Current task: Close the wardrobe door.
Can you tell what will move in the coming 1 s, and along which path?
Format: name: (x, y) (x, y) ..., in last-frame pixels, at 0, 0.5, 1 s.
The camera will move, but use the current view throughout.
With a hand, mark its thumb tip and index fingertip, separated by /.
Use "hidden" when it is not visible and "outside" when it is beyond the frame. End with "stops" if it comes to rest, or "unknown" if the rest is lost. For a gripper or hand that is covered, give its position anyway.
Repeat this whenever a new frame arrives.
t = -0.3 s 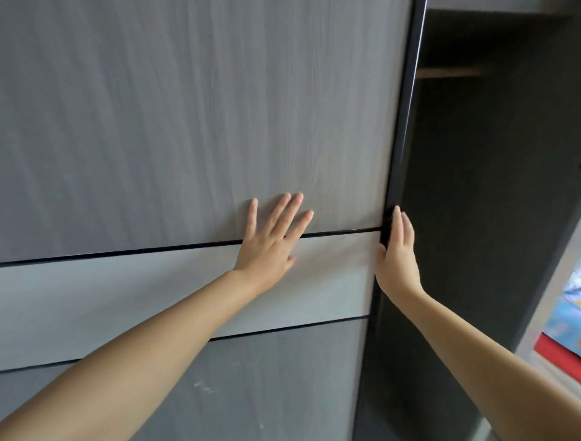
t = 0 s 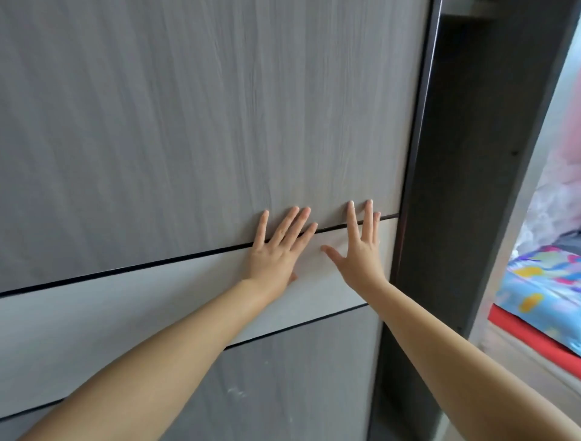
gray wood-grain sliding wardrobe door: (209, 218) (282, 206) (320, 196)
left hand: (295, 271)/(310, 216) (354, 258)/(376, 206) (382, 254)/(405, 202)
right hand: (323, 244)/(351, 202) (385, 232)/(412, 192) (419, 225)/(442, 189)

